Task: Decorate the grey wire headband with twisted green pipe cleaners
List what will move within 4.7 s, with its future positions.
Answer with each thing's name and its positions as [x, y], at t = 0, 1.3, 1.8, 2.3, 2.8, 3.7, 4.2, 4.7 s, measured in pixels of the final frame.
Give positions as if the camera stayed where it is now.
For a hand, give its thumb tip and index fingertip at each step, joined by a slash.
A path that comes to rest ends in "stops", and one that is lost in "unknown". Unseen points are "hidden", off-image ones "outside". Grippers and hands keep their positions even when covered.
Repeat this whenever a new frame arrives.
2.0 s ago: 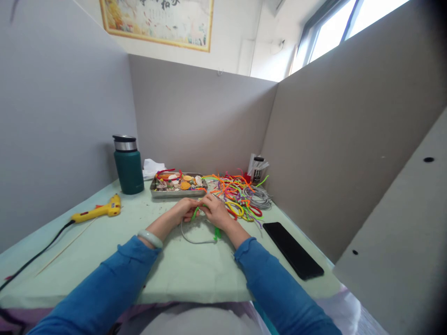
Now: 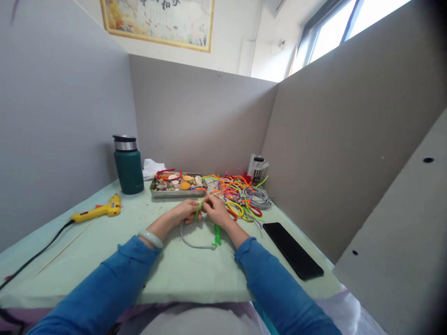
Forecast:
twisted green pipe cleaners: [217, 229] [217, 229] [217, 225] [217, 224] [216, 221] [216, 218] stops
left hand: [207, 206]/[202, 212] [207, 209]/[206, 213] [209, 210]/[205, 215] [210, 209]/[207, 216] [209, 205]/[205, 211] [208, 203]/[207, 203] stops
right hand: [205, 204]/[204, 206] [208, 202]/[206, 207] [209, 196]/[205, 205] [206, 198]/[208, 209] unknown

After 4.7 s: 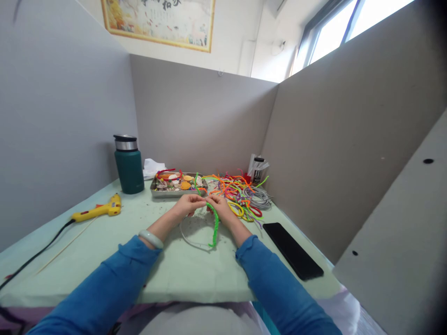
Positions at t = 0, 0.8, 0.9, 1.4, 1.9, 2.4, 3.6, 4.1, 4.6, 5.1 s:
grey wire headband: [182, 234] [183, 234] [183, 234] [184, 234] [184, 233] [185, 231] [187, 221] [188, 214] [187, 216] [184, 226]
twisted green pipe cleaners: [216, 217] [216, 216] [216, 215] [216, 214] [216, 213] [216, 210] [210, 195] [209, 194] [207, 192] [212, 205]
left hand: [208, 202]/[206, 204] [208, 201]/[205, 203] [207, 201]/[205, 203] [206, 200]/[204, 201] [206, 199]/[204, 201] [204, 197]/[202, 199] [189, 185]/[188, 187] [186, 183]/[185, 184] [184, 181]/[183, 182] [199, 194]/[195, 197]
right hand: [206, 198]/[205, 203] [204, 201]/[201, 204] [204, 202]/[202, 205] [204, 201]/[203, 207] [210, 193]/[202, 206] [216, 189]/[198, 204] [202, 206]/[194, 207] [204, 202]/[201, 204] [212, 194]/[210, 197] [229, 183]/[216, 190]

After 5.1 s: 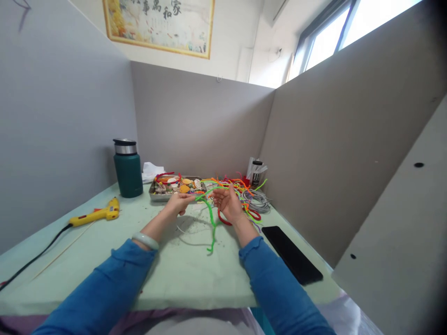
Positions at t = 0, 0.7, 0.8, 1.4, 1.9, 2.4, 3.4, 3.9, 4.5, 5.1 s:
grey wire headband: [182, 230] [182, 236] [182, 235] [181, 237] stops
twisted green pipe cleaners: [210, 208] [214, 224] [214, 224] [213, 231] [214, 229] stops
left hand: [198, 197]/[194, 200] [203, 204]/[198, 207] [204, 204]/[198, 207] [207, 207]/[201, 211] stops
right hand: [227, 186]/[214, 193] [203, 210]/[202, 206] [202, 210]/[202, 207] [199, 210]/[201, 211] [203, 207]/[205, 210] stops

